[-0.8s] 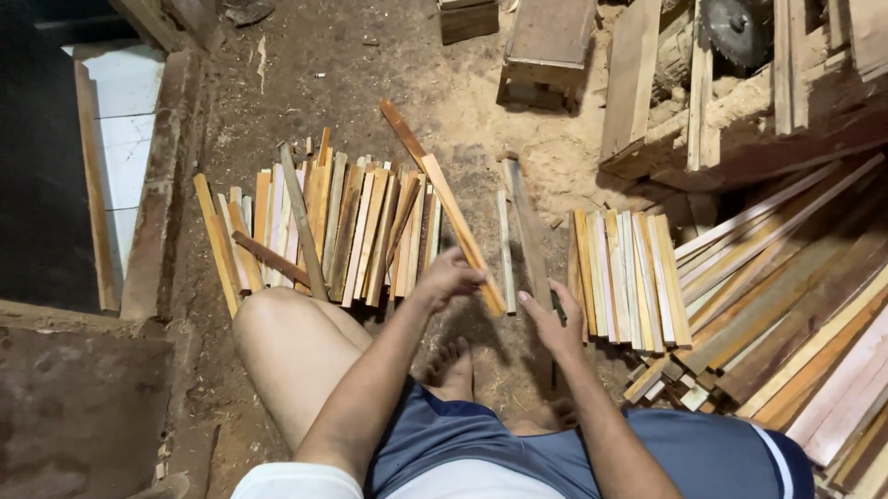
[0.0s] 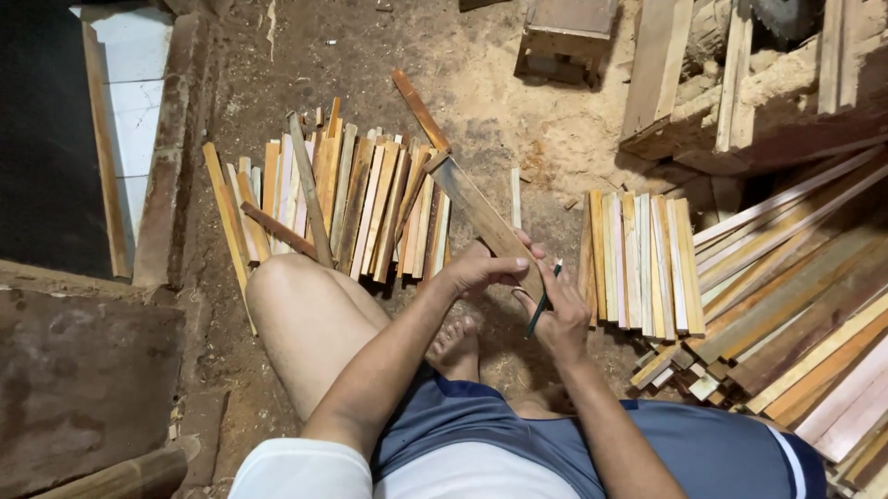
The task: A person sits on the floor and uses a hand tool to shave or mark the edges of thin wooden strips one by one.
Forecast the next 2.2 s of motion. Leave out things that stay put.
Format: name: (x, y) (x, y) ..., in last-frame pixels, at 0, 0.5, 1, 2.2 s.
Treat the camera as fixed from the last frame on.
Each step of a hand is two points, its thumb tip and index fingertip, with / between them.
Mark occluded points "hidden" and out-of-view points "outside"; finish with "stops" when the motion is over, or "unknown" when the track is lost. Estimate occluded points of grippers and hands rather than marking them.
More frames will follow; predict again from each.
thin orange wooden strip: (487, 215) (497, 216) (516, 224) (462, 208)
flat wooden marking template with end stop: (488, 226) (485, 230) (501, 236) (449, 220)
dark green pencil: (542, 301) (541, 305) (597, 272) (599, 315)
left hand: (529, 261)/(530, 238) (525, 265)/(527, 240) (541, 294)/(543, 261) (487, 241)/(483, 211)
right hand: (519, 293)/(539, 268) (519, 299)/(538, 273) (586, 239)/(572, 224) (572, 278)/(561, 280)

